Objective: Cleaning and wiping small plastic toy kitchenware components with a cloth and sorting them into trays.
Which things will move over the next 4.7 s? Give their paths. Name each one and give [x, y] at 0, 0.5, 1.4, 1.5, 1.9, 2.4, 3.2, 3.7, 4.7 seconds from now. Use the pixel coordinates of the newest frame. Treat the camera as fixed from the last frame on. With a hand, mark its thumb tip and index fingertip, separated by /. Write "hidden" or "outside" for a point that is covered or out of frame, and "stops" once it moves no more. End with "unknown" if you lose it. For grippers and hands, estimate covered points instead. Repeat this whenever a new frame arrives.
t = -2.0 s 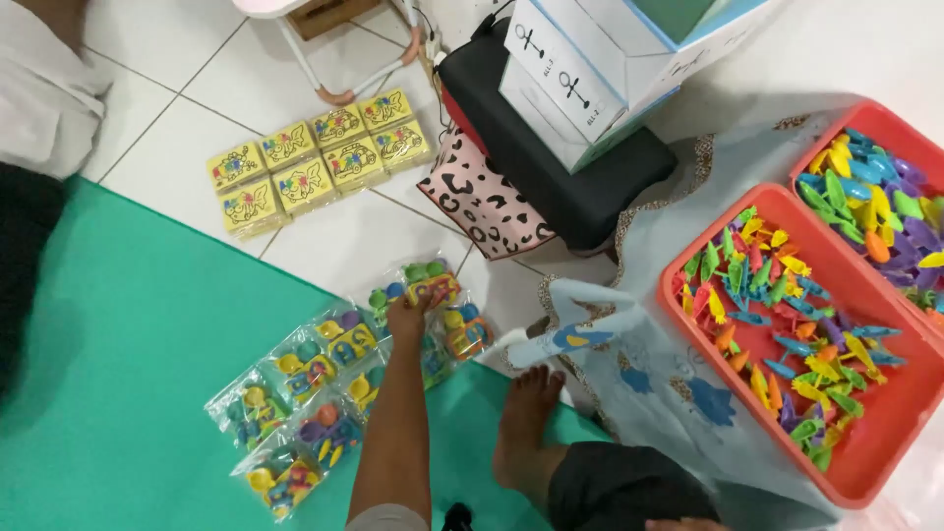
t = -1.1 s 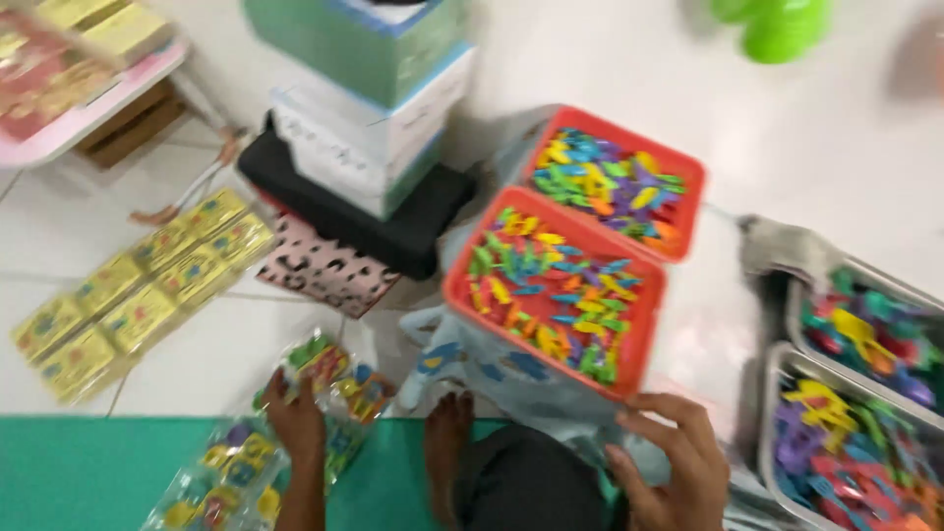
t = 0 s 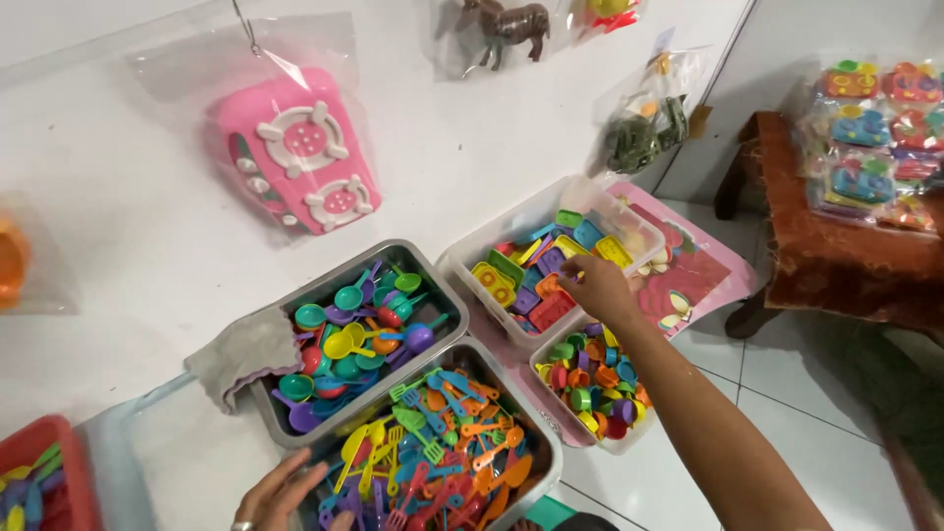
orange toy stove: hidden hidden [505, 324] [525, 327] [540, 327] [558, 341] [588, 364] [527, 301] [562, 293]
grey and purple cloth: [245, 354] [245, 354] [582, 256] [586, 266] [637, 274] [624, 320] [636, 302] [558, 360] [576, 327]
left hand: [345, 517]/[320, 470] [287, 500]/[296, 477] [495, 297]/[479, 278] [528, 298]/[510, 279] [532, 279]/[531, 256] [557, 285]/[599, 272] [577, 306]/[607, 326] [497, 276]/[527, 267] [534, 283]/[562, 247]
right hand: [563, 282]/[564, 272] [581, 264]/[583, 256] [583, 298]/[578, 249] [588, 300]/[581, 255] [648, 274]/[645, 280] [583, 379]/[579, 338] [619, 341]/[608, 314] [547, 402]/[544, 362] [563, 376]/[550, 345]

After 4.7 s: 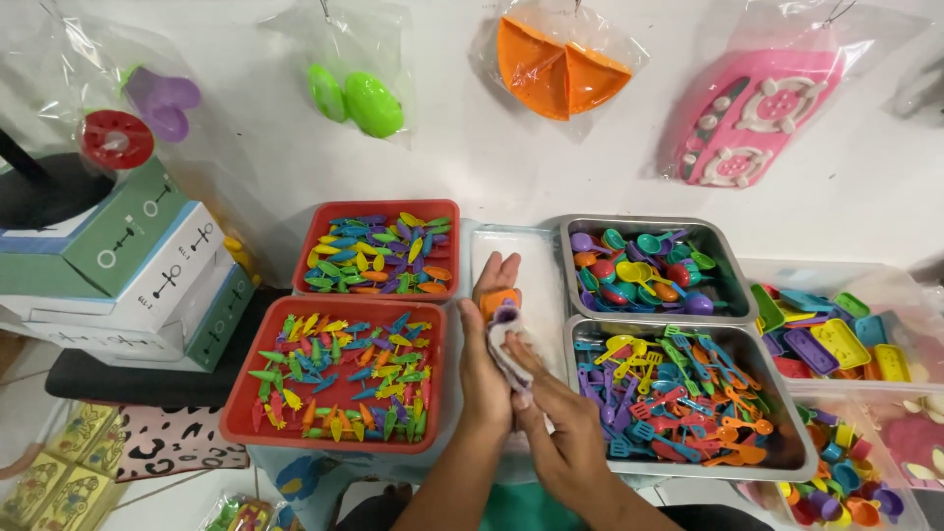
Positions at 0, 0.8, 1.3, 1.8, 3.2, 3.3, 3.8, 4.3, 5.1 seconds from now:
orange toy stove: [501, 310] [524, 320] [542, 388] [480, 326] [572, 371] [563, 350] [562, 340] [559, 315] [548, 336]
grey and purple cloth: [512, 354] [516, 343] [534, 326] [498, 393] [608, 334] [641, 313] [587, 321] [561, 341] [584, 320]
left hand: [462, 309]/[498, 255] [468, 319]/[513, 272] [496, 329]/[536, 293] [413, 304]/[461, 273] [548, 338]/[583, 360] [528, 318]/[572, 336] [540, 326]/[575, 305] [531, 325]/[565, 309] [522, 327]/[557, 313]
right hand: [518, 401]/[501, 367] [530, 377]/[531, 395] [541, 347]/[530, 345] [513, 418]/[495, 381] [626, 328]/[617, 328] [672, 306]/[665, 295] [589, 351]/[582, 317] [555, 379]/[542, 352] [584, 348]/[577, 314]

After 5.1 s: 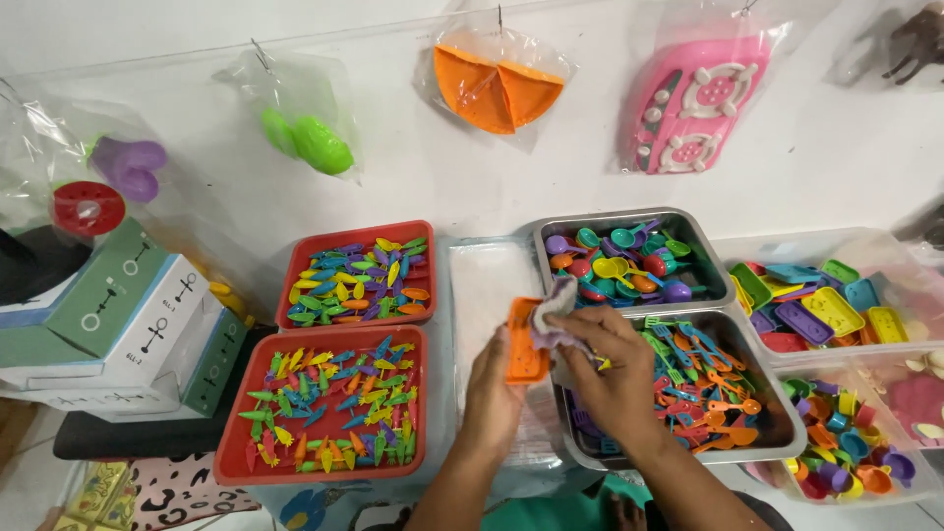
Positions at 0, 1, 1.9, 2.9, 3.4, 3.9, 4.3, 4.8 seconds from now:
orange toy stove: [527, 341] [541, 347] [526, 329] [519, 327] [525, 319] [521, 330] [532, 336] [517, 331]
grey and purple cloth: [558, 322] [564, 332] [548, 341] [545, 356] [546, 352] [562, 393] [550, 361] [535, 370]
left hand: [499, 335]/[534, 317] [520, 337]/[551, 335] [499, 327]/[540, 316] [489, 333]/[520, 304] [495, 338]/[523, 308] [493, 339]/[525, 297] [502, 345]/[540, 317] [486, 335]/[526, 317]
right hand: [562, 349]/[549, 317] [575, 347]/[564, 323] [556, 371]/[543, 341] [547, 390]/[533, 360] [539, 388]/[529, 354] [560, 368]/[547, 344] [554, 382]/[543, 354] [536, 395]/[524, 369]

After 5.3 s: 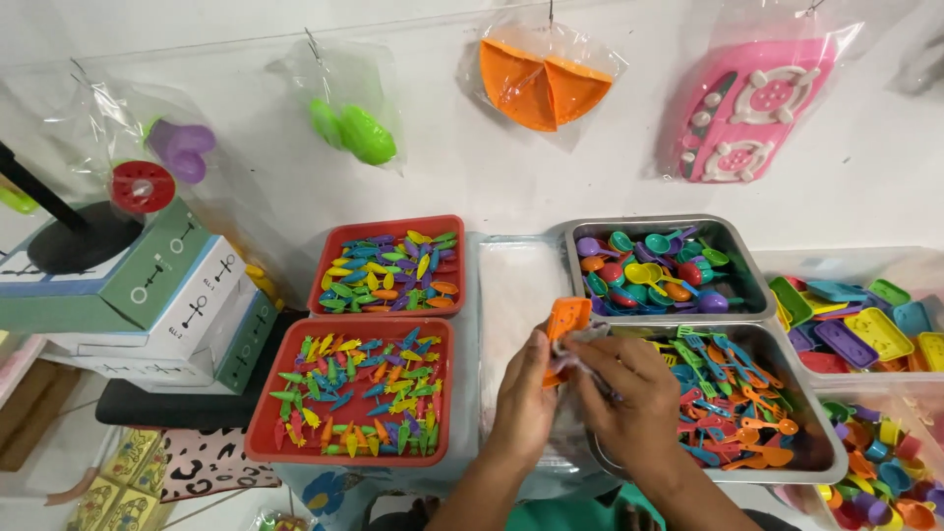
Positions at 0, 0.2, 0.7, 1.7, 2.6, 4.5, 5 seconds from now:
orange toy stove: [565, 332] [563, 326] [561, 326] [568, 362] [502, 320] stops
grey and purple cloth: [578, 361] [571, 364] [572, 346] [601, 318] [597, 352] hidden [493, 318]
left hand: [534, 338]/[571, 318] [531, 335]/[571, 318] [530, 332]/[572, 325] [603, 403]/[564, 293] [593, 347]/[567, 290] unknown
right hand: [576, 373]/[569, 341] [560, 391]/[554, 363] [561, 378]/[554, 362] [606, 335]/[604, 315] [621, 325]/[618, 312] [826, 489]/[802, 457] [898, 457]/[914, 434]

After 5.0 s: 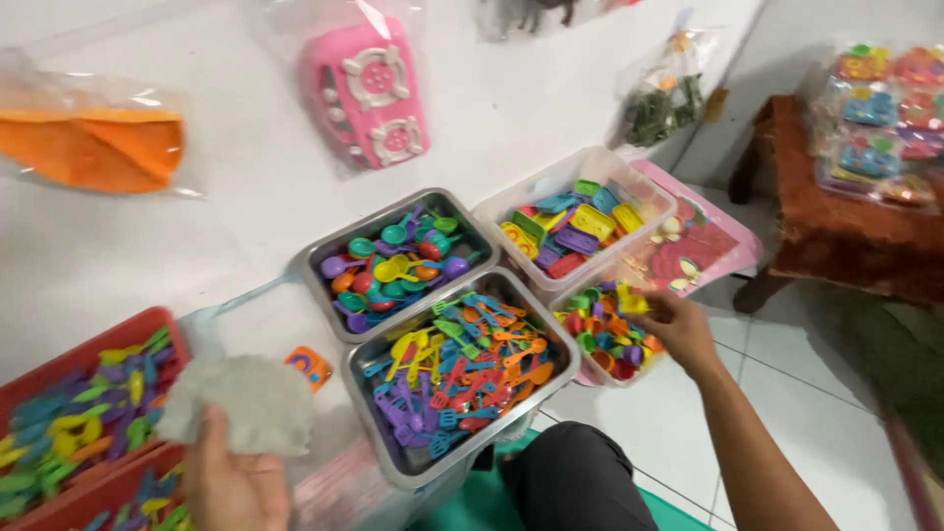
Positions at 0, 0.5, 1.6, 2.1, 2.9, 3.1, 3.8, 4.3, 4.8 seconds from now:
grey and purple cloth: [240, 404] [263, 382] [282, 392] [291, 396] [291, 387] [270, 366] [287, 385] [274, 386] [265, 386]
small yellow toy pot: [631, 301] [276, 383] [299, 386] [292, 389] [305, 356] [283, 410] [307, 356] [292, 392] [290, 387]
left hand: [212, 415]/[205, 386] [269, 415]/[305, 396] [266, 411]/[308, 381] [261, 414]/[307, 379] [261, 411]/[302, 418] [255, 407]/[289, 387] [258, 412]/[304, 378] [239, 418]/[295, 369] [247, 430]/[273, 398]
right hand: [633, 322]/[638, 298] [291, 410]/[269, 366] [309, 415]/[285, 368] [301, 419]/[277, 372] [308, 384]/[293, 339] [293, 429]/[270, 384] [314, 379]/[302, 333] [312, 415]/[290, 368] [308, 417]/[286, 368]

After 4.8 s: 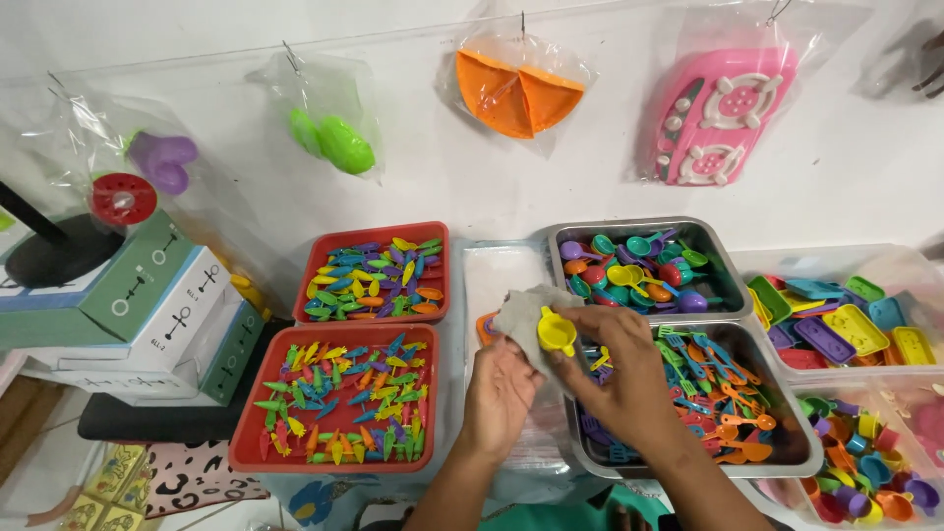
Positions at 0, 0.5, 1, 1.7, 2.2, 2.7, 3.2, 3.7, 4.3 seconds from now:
grey and purple cloth: [528, 322] [531, 346] [521, 335] [538, 346] [541, 335] [541, 334] [535, 340] [440, 306] [447, 313]
small yellow toy pot: [556, 332] [546, 336] [530, 339] [543, 352] [558, 340] [556, 345] [544, 351] [554, 317] [514, 317]
left hand: [503, 348]/[529, 335] [524, 351]/[528, 329] [507, 338]/[527, 339] [510, 346]/[539, 346] [526, 339]/[547, 371] [533, 343]/[554, 352] [516, 334]/[548, 351] [439, 296]/[427, 289] [432, 306]/[443, 300]
right hand: [559, 363]/[562, 315] [549, 374]/[542, 354] [542, 390]/[529, 364] [542, 387]/[536, 371] [555, 368]/[558, 319] [551, 377]/[551, 320] [551, 371]/[535, 331] [552, 337]/[544, 301] [519, 333]/[507, 288]

